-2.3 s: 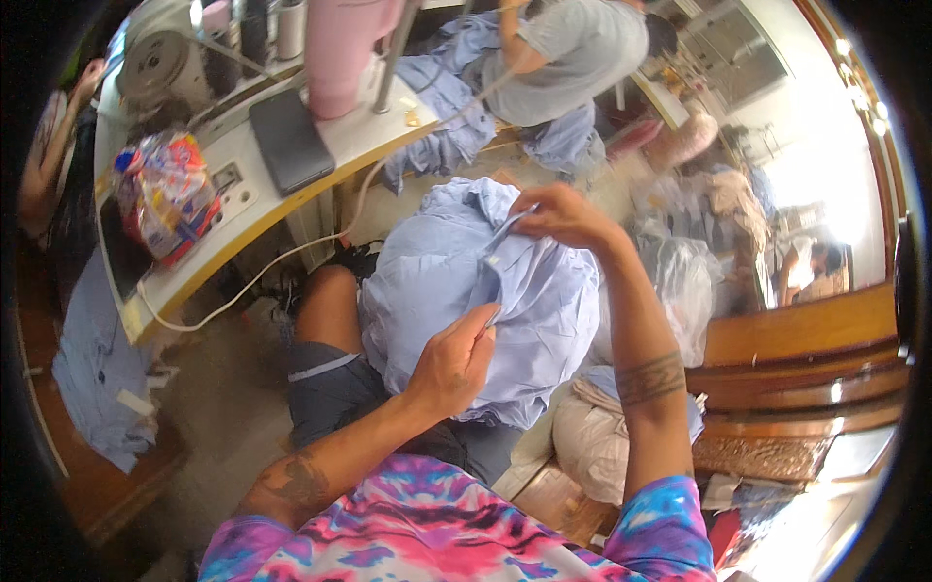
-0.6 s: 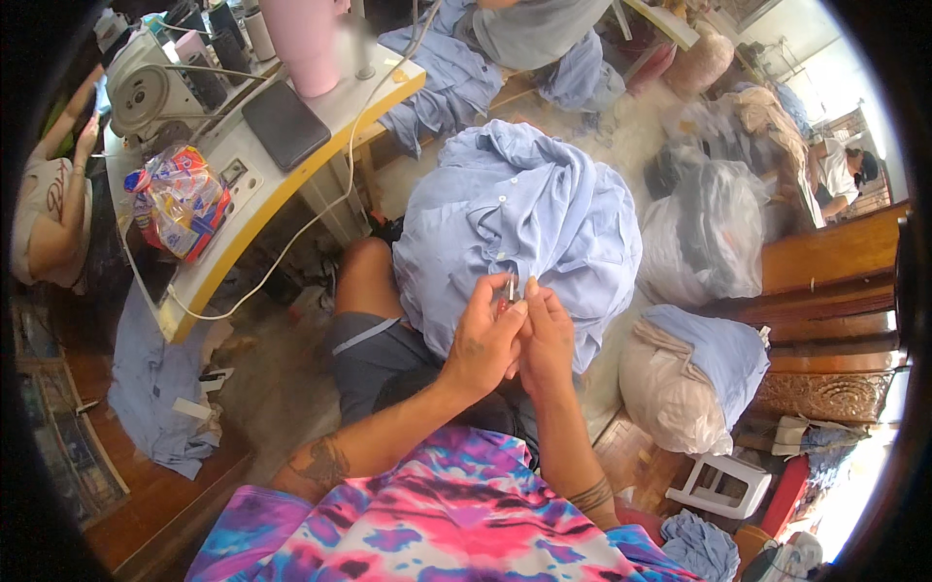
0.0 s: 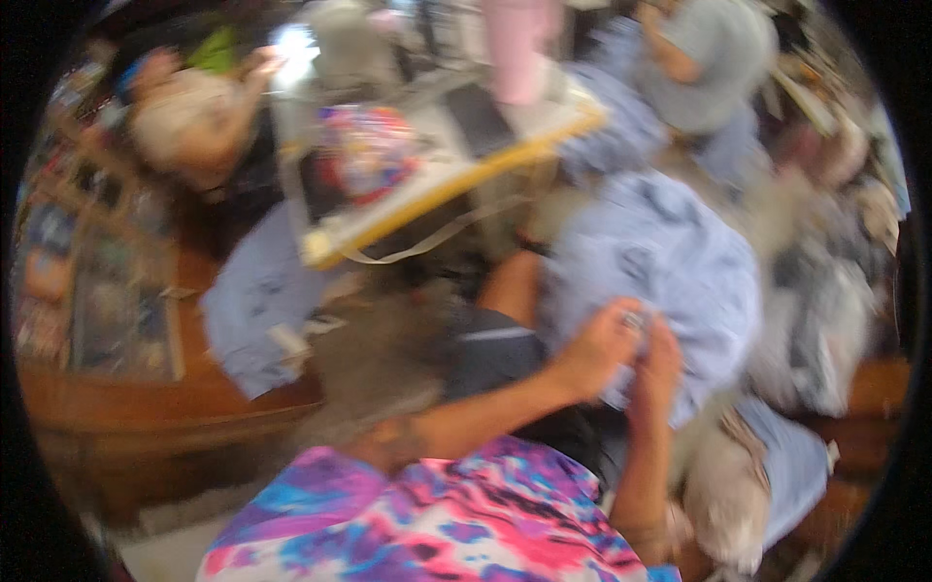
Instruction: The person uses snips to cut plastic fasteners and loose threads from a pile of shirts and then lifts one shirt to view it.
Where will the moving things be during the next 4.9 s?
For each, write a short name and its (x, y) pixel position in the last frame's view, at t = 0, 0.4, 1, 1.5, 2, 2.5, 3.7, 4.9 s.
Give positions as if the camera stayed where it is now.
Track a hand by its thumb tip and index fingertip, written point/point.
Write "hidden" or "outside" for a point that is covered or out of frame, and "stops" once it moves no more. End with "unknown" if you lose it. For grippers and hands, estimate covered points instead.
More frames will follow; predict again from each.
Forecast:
red-handled thread snips: (631, 320) (639, 325) (621, 323) (634, 334) (655, 293) hidden (571, 327) (569, 305)
light blue button-up shirt: (651, 284) (649, 290) (653, 291) (660, 289) (655, 292) (671, 292) (651, 292) (666, 297)
left hand: (633, 330)/(641, 312) (645, 333)/(652, 311) (624, 331)/(628, 318) (642, 342)/(646, 332) (657, 323)/(652, 294) (674, 324)/(675, 292) (577, 334)/(577, 319) (573, 309)/(581, 306)
right hand: (657, 322)/(642, 319) (669, 314)/(653, 326) (645, 319)/(642, 324) (667, 326)/(652, 336) (717, 307)/(686, 327) (733, 325)/(699, 330) (607, 304)/(594, 306) (590, 310)/(597, 303)

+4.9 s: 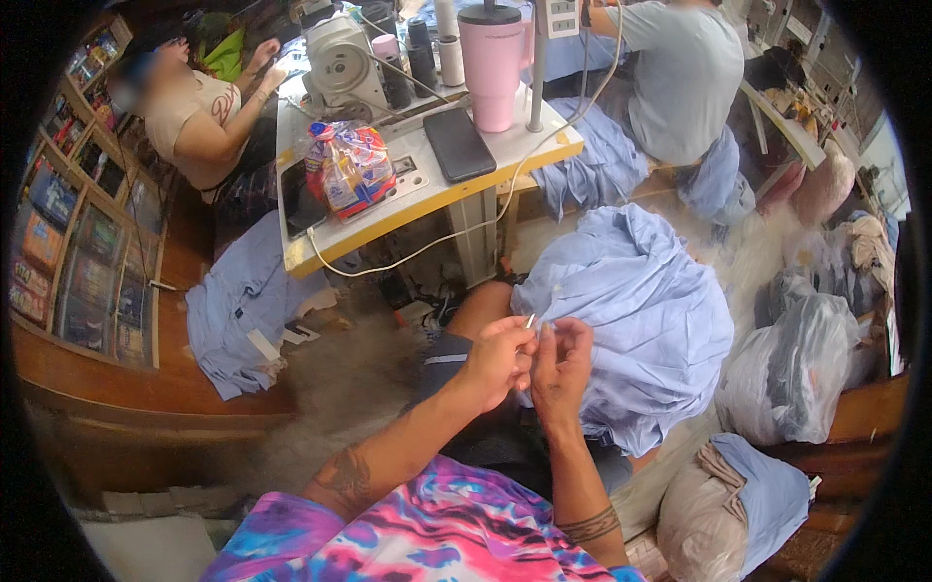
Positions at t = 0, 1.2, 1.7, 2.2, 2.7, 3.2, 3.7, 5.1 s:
red-handled thread snips: (526, 326) (529, 288) (574, 265) (598, 277) (600, 286) (602, 283) (588, 274) (598, 302)
light blue button-up shirt: (626, 320) (619, 299) (619, 299) (627, 293) (628, 294) (629, 293) (630, 293) (619, 293)
left hand: (530, 330)/(538, 327) (538, 298)/(537, 283) (571, 286)/(578, 269) (589, 303)/(591, 280) (593, 311)/(594, 289) (593, 302)/(598, 284) (593, 292)/(598, 282) (603, 318)/(613, 311)
right hand: (546, 331)/(555, 325) (544, 379)/(554, 378) (606, 327)/(621, 306) (616, 291)/(610, 285) (624, 290)/(616, 288) (619, 291)/(614, 284) (606, 299)/(603, 300) (627, 330)/(619, 322)

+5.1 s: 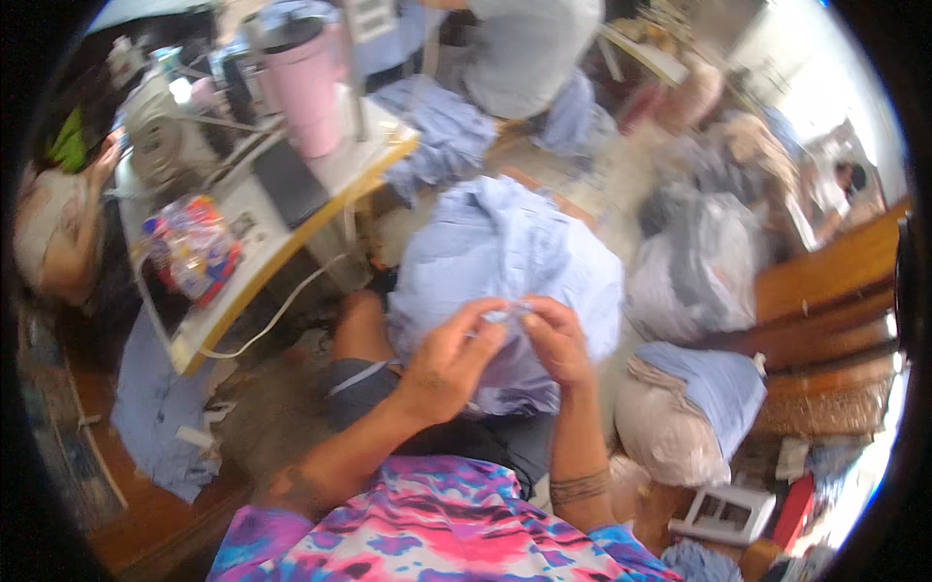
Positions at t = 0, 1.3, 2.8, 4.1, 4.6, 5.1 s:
red-handled thread snips: (488, 319) (268, 227) stops
light blue button-up shirt: (507, 288) (522, 304) (529, 313) (545, 318) stops
left hand: (497, 328)/(505, 313) (268, 261)/(274, 225) (487, 359)/(497, 335) (504, 392)/(504, 376) stops
right hand: (524, 318)/(513, 311) (507, 364)/(533, 351) (582, 313)/(593, 311) (518, 397)/(522, 382) (516, 395)/(506, 385) (516, 395)/(507, 384)

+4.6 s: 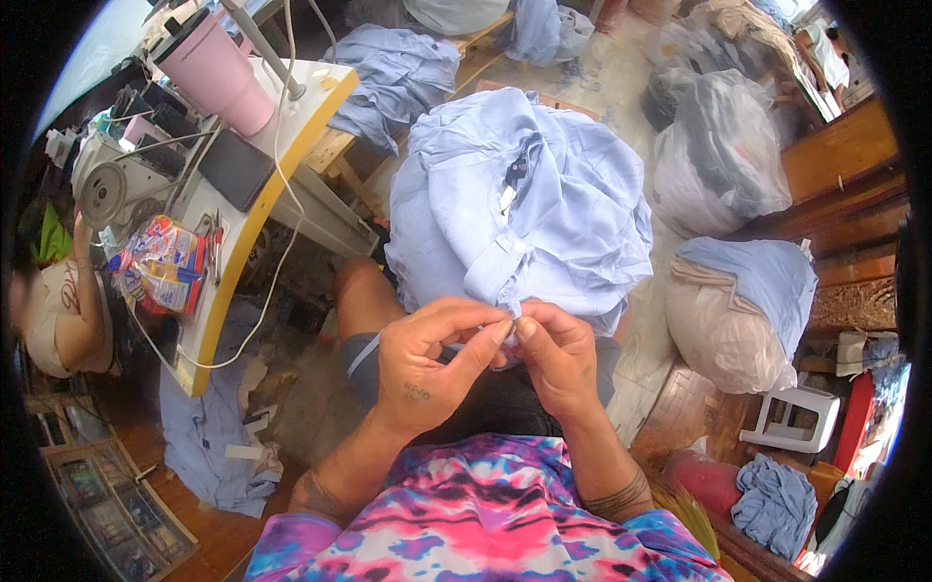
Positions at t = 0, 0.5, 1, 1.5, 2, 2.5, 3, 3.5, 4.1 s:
left hand: (495, 330)/(502, 319) (495, 326)/(501, 310) (496, 326)/(502, 315) (498, 323)/(505, 311) (502, 324)/(510, 310) (497, 311)/(503, 312) (504, 332)/(508, 328) (489, 333)/(494, 329) (494, 335)/(494, 315)
right hand: (520, 324)/(505, 315) (518, 324)/(506, 313) (518, 323)/(506, 316) (524, 326)/(530, 302) (525, 324)/(531, 305) (515, 328)/(521, 309) (523, 338)/(519, 316) (520, 338)/(516, 323) (517, 323)/(505, 323)

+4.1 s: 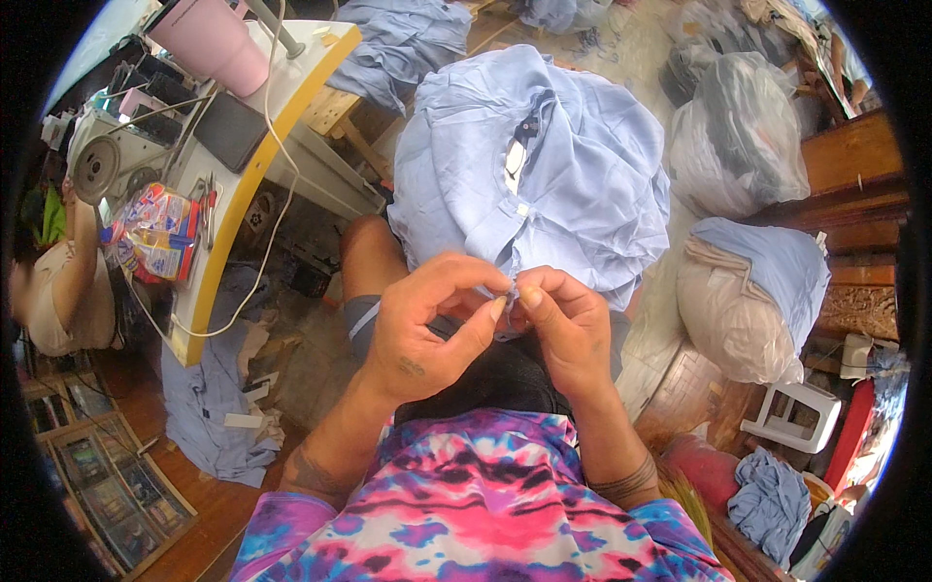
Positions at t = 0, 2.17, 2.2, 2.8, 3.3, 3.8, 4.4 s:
red-handled thread snips: (208, 202) (208, 202) (208, 202) (208, 202) (196, 203) (264, 245) (435, 272)
light blue button-up shirt: (530, 176) (526, 172) (526, 171) (511, 172) (493, 178) (522, 175) (513, 175)
left hand: (500, 303)/(501, 281) (489, 282)/(493, 276) (487, 281)/(491, 275) (490, 277)/(491, 269) (223, 222)/(208, 200) (257, 281)/(250, 258) (450, 293)/(443, 259)
right hand: (526, 291)/(513, 290) (516, 274)/(502, 279) (515, 275)/(500, 280) (516, 268)/(506, 268) (494, 241)/(485, 240) (516, 234)/(500, 232) (498, 242)/(483, 239)

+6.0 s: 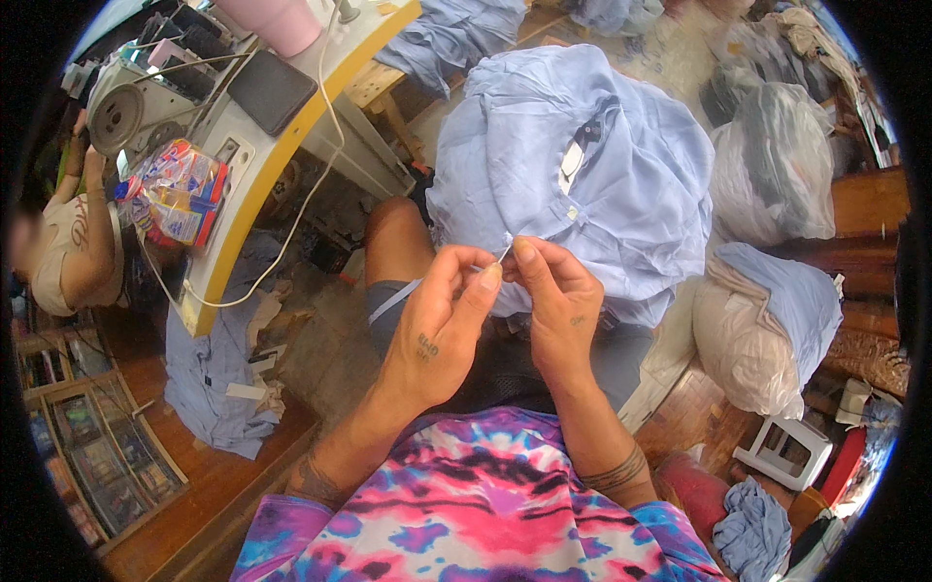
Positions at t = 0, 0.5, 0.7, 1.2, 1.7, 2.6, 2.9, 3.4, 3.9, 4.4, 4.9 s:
red-handled thread snips: (495, 265) (490, 258) (495, 259) (453, 255) (498, 239) (529, 272) (447, 232) (320, 176) (236, 144) (244, 148) (244, 148)
light blue button-up shirt: (571, 180) (567, 181) (566, 181) (564, 182) (578, 180) (583, 180) (568, 172) (559, 176) (587, 179) (594, 179) (606, 184)
left hand: (492, 272)/(493, 267) (488, 262)/(490, 270) (488, 266)/(492, 271) (495, 261)/(487, 255) (513, 250)/(518, 266) (547, 287)/(542, 304) (392, 197)/(404, 175) (265, 175)/(245, 156) (241, 152)/(238, 155) (593, 299)/(587, 315) (593, 314)/(596, 335)
right hand: (523, 250)/(514, 241) (519, 253)/(517, 241) (519, 256)/(517, 244) (521, 263)/(513, 251) (558, 279)/(560, 269) (584, 308)/(577, 328) (567, 291)/(563, 303) (558, 281)/(562, 293) (597, 279)/(576, 291) (611, 311)/(589, 326) (591, 331)/(602, 343)

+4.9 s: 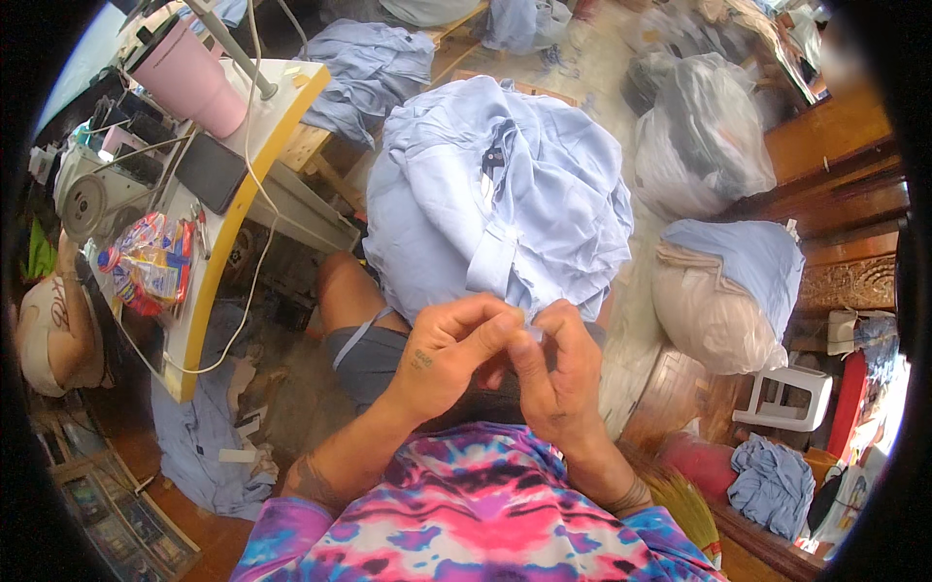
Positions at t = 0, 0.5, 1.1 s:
left hand: (508, 320)/(519, 338) (499, 351)/(497, 364) (410, 302)/(420, 319)
right hand: (511, 335)/(529, 344) (516, 356)/(518, 371) (590, 308)/(590, 323)

